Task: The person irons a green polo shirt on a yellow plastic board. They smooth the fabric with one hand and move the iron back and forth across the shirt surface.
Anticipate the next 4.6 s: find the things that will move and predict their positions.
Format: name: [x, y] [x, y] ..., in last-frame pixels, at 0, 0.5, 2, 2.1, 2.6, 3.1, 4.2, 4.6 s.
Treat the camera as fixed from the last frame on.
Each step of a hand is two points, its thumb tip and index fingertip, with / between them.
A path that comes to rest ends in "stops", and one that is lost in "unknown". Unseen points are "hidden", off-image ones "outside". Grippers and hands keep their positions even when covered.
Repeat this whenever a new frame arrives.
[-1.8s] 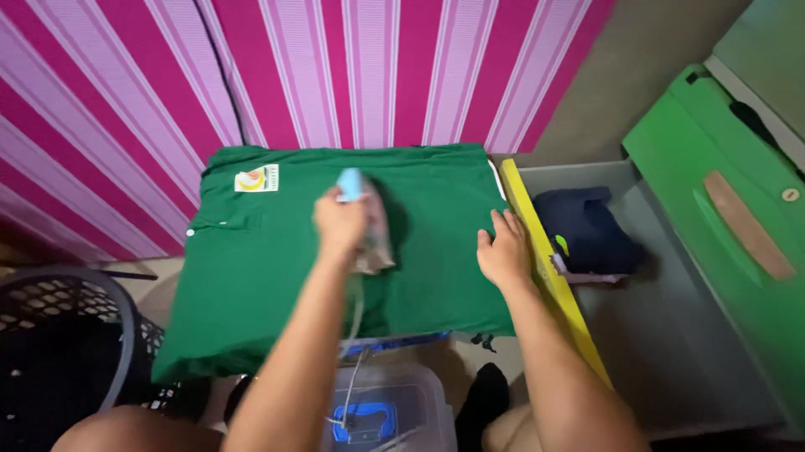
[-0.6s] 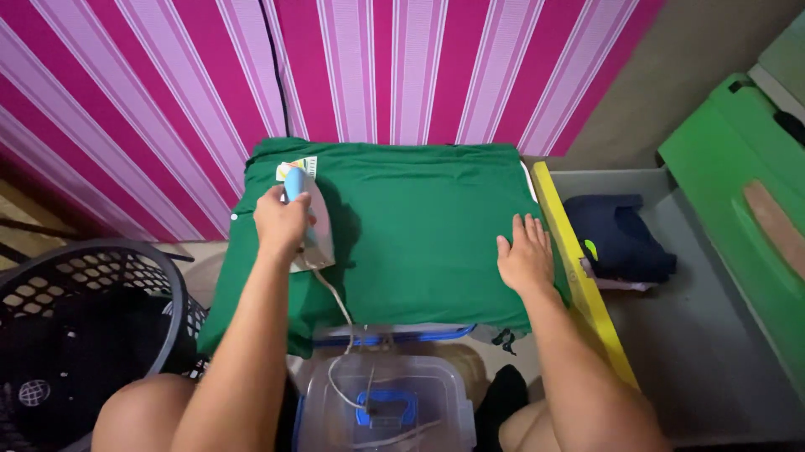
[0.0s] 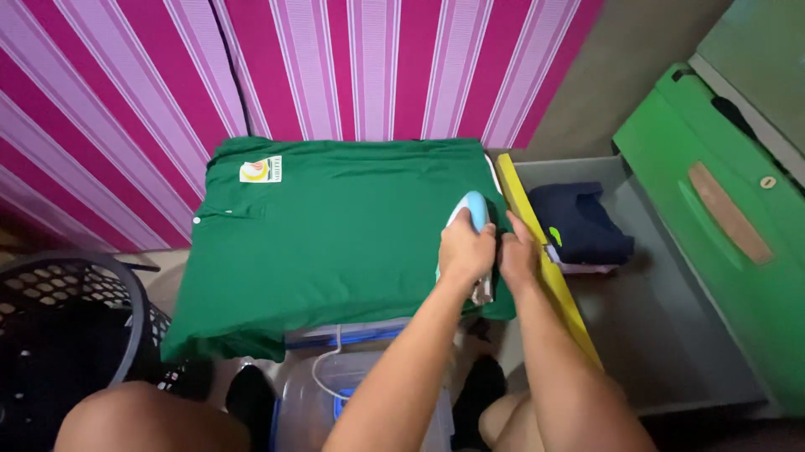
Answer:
blue and white clothes iron: [469, 246] [318, 260] [466, 243] [451, 245] [296, 239] [404, 221] [288, 214] [425, 221]
left hand: [490, 225]/[471, 220] [318, 239]/[302, 225] [484, 222]/[465, 213] [464, 224]/[446, 216] [298, 217]/[288, 208] [409, 197]/[386, 187] [294, 191]/[279, 181] [433, 197]/[414, 190]
right hand: [508, 234]/[509, 210] [480, 238]/[496, 214] [498, 227]/[506, 212] [493, 231]/[501, 212] [477, 240]/[490, 216] [486, 229]/[493, 208] [478, 229]/[487, 207] [498, 221]/[507, 205]

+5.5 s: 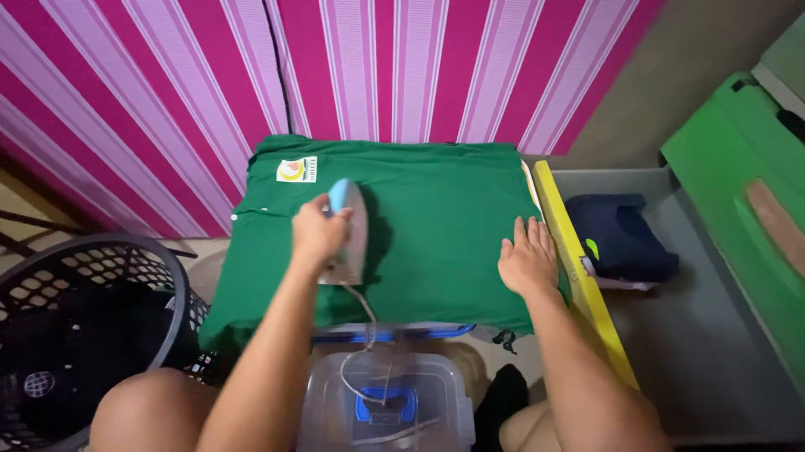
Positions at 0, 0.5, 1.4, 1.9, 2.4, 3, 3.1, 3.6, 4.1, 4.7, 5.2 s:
blue and white clothes iron: [342, 234] [362, 239] [343, 265] [225, 276] [419, 244] [441, 228] [401, 225] [326, 214] [505, 223] [366, 220] [366, 224]
left hand: [348, 210]/[335, 203] [369, 213]/[352, 208] [348, 245]/[333, 233] [219, 262]/[213, 258] [428, 219]/[407, 208] [453, 203]/[436, 199] [411, 200]/[393, 188] [329, 188]/[317, 187] [522, 197]/[499, 187] [373, 197]/[359, 187] [369, 196]/[353, 192]
right hand: [506, 240]/[522, 216] [516, 237]/[528, 217] [512, 242]/[528, 221] [509, 242]/[526, 220] [520, 241]/[530, 217] [512, 240]/[523, 217] [509, 241]/[523, 216] [510, 238]/[522, 215] [530, 232]/[530, 215] [505, 241]/[519, 217] [515, 238]/[527, 213]

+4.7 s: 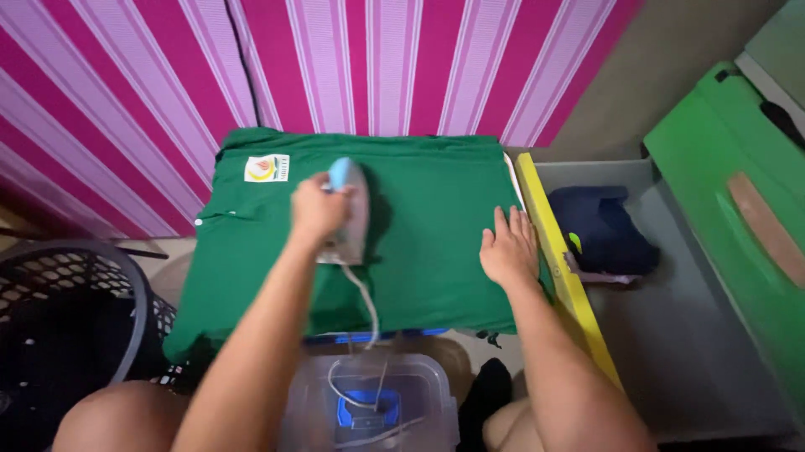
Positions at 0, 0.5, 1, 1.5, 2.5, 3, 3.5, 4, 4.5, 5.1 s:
blue and white clothes iron: [345, 212] [345, 216] [481, 244] [294, 261] [469, 275] [372, 274] [189, 292] [403, 255] [436, 220] [296, 209]
left hand: [351, 189]/[336, 178] [347, 188]/[330, 184] [498, 221]/[481, 215] [298, 242]/[290, 229] [486, 252]/[466, 238] [379, 255]/[362, 236] [178, 275]/[169, 270] [413, 232]/[390, 220] [451, 191]/[433, 190] [303, 179]/[292, 178]
right hand: [487, 230]/[500, 206] [497, 228]/[509, 202] [502, 229]/[513, 214] [488, 237]/[500, 213] [505, 227]/[510, 212] [489, 239]/[505, 215] [488, 236]/[509, 212] [504, 228]/[520, 207] [496, 237]/[506, 212] [490, 238]/[501, 211]

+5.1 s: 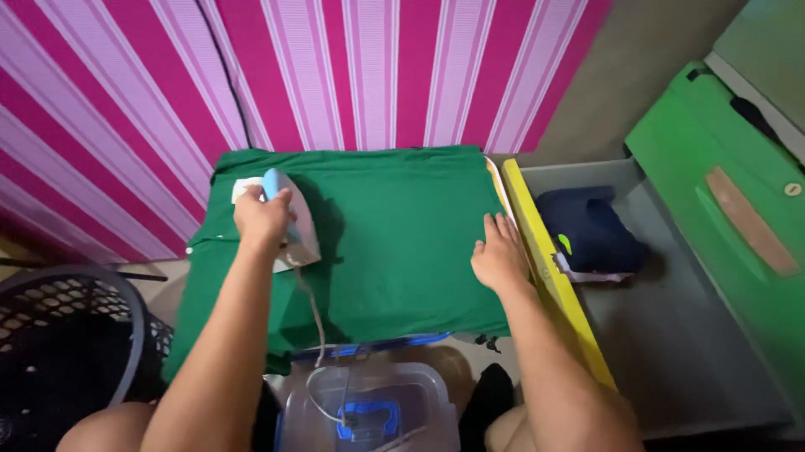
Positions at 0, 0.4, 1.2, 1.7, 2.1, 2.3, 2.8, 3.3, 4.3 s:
blue and white clothes iron: [287, 221] [455, 219] [293, 251] [394, 250] [446, 270] [370, 271] [224, 304] [350, 273] [277, 225]
left hand: [293, 192]/[282, 191] [465, 193]/[447, 189] [293, 228]/[284, 227] [402, 224]/[382, 217] [461, 247]/[440, 235] [375, 251]/[360, 240] [216, 292]/[216, 283] [355, 250]/[342, 240] [282, 198]/[265, 194]

